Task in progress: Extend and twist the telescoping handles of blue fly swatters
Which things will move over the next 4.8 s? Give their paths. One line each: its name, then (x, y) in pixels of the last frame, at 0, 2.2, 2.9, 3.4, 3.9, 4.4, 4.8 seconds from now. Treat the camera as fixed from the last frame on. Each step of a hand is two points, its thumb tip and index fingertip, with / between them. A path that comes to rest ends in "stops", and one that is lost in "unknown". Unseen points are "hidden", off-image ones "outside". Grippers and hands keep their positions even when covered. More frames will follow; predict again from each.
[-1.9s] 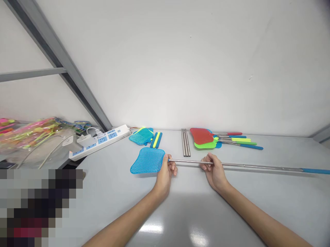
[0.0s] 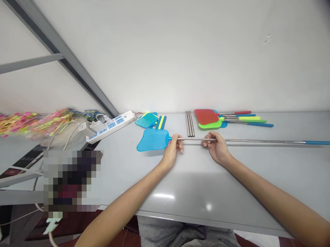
blue fly swatter with telescoping metal handle: (231, 140) (218, 152) (218, 150) (220, 149) (217, 145) (215, 144) (213, 144)
right hand: (212, 131)/(212, 141) (199, 146)/(200, 169) (198, 144)/(198, 164) (196, 143)/(199, 159) (197, 142)/(200, 153) (197, 142)/(201, 150) (197, 142)/(201, 150)

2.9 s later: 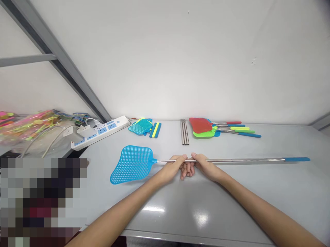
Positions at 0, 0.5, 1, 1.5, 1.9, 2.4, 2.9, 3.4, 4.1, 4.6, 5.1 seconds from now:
blue fly swatter with telescoping metal handle: (212, 161) (214, 159) (211, 155) (209, 154) (207, 154) (208, 154) (213, 153) (216, 154) (218, 157) (221, 162) (218, 161)
left hand: (187, 155)/(190, 174) (186, 153)/(190, 168) (184, 150)/(190, 164) (184, 152)/(186, 163) (185, 152)/(186, 163) (184, 152)/(186, 161) (185, 154)/(189, 160) (175, 145)/(187, 158) (182, 156)/(190, 172) (185, 159)/(192, 180) (187, 160)/(196, 181)
right hand: (192, 154)/(192, 175) (191, 153)/(194, 170) (191, 152)/(195, 164) (191, 152)/(196, 160) (192, 152)/(196, 160) (192, 151)/(194, 159) (205, 142)/(198, 159) (202, 145)/(205, 158) (200, 152)/(204, 173) (198, 155)/(200, 180) (196, 156)/(197, 180)

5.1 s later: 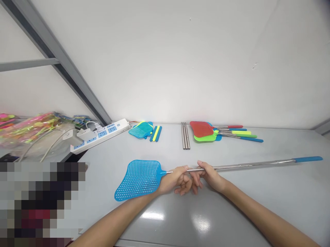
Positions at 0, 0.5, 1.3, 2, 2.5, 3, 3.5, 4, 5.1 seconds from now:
blue fly swatter with telescoping metal handle: (221, 167) (215, 162) (219, 163) (218, 163) (220, 161) (215, 157) (221, 158) (224, 159) (224, 160)
left hand: (189, 166)/(198, 188) (186, 160)/(196, 171) (184, 159)/(192, 159) (184, 159)/(194, 158) (184, 157)/(193, 158) (174, 149)/(187, 154) (163, 144)/(178, 148) (156, 144)/(168, 146) (161, 149)/(172, 154)
right hand: (198, 161)/(199, 187) (196, 157)/(199, 176) (195, 157)/(199, 176) (195, 156)/(199, 176) (198, 153)/(203, 168) (209, 146)/(212, 161) (207, 147)/(211, 160) (205, 148)/(210, 161) (206, 150)/(206, 167)

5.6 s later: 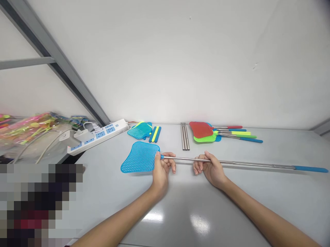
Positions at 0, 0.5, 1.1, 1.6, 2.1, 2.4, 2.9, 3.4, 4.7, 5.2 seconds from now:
blue fly swatter with telescoping metal handle: (224, 162) (226, 163) (226, 164) (227, 165) (230, 165) (227, 163) (226, 163) (226, 163) (227, 163) (229, 168)
left hand: (160, 152)/(174, 157) (162, 155)/(179, 159) (164, 156)/(181, 161) (167, 156)/(183, 162) (168, 155)/(184, 161) (166, 153)/(182, 160) (166, 153)/(181, 164) (165, 152)/(182, 163) (166, 153)/(182, 164) (170, 158)/(186, 167)
right hand: (206, 152)/(205, 169) (205, 153)/(204, 171) (203, 154)/(202, 172) (203, 154)/(201, 173) (203, 153)/(200, 172) (201, 152)/(199, 170) (201, 152)/(196, 169) (201, 152)/(196, 170) (202, 152)/(196, 169) (201, 157)/(200, 179)

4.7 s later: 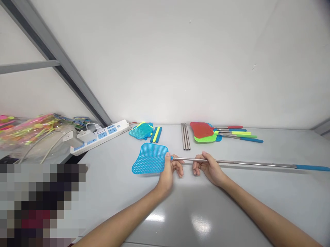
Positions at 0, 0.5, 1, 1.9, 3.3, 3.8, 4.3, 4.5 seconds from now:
blue fly swatter with telescoping metal handle: (228, 162) (230, 167) (230, 168) (222, 162) (224, 158) stops
left hand: (168, 153)/(183, 163) (171, 157)/(188, 166) (174, 160)/(191, 170) (173, 153)/(187, 162) (165, 149)/(177, 151) (168, 149)/(178, 157) (167, 149)/(175, 158) (167, 149)/(175, 159)
right hand: (202, 152)/(197, 169) (202, 156)/(201, 178) (201, 157)/(199, 180) (198, 154)/(198, 171) (205, 147)/(208, 161) stops

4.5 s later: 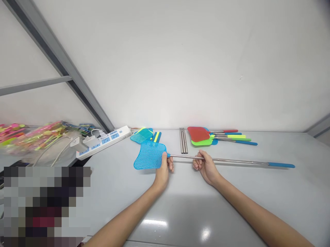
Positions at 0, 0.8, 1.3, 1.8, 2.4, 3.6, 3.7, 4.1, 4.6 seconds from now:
blue fly swatter with telescoping metal handle: (215, 159) (219, 160) (218, 160) (218, 162) (219, 161) (222, 163) stops
left hand: (165, 152)/(172, 162) (171, 154)/(179, 164) (174, 156)/(181, 166) (174, 158)/(182, 167) (178, 159)/(186, 168) (185, 159)/(194, 172) (185, 159)/(194, 173) (184, 159)/(194, 172) (179, 157)/(189, 167)
right hand: (201, 150)/(203, 163) (203, 151)/(207, 165) (202, 151)/(206, 166) (201, 153)/(204, 168) (199, 153)/(204, 169) (198, 154)/(200, 170) (198, 154)/(200, 170) (198, 154)/(199, 170) (195, 154)/(196, 169)

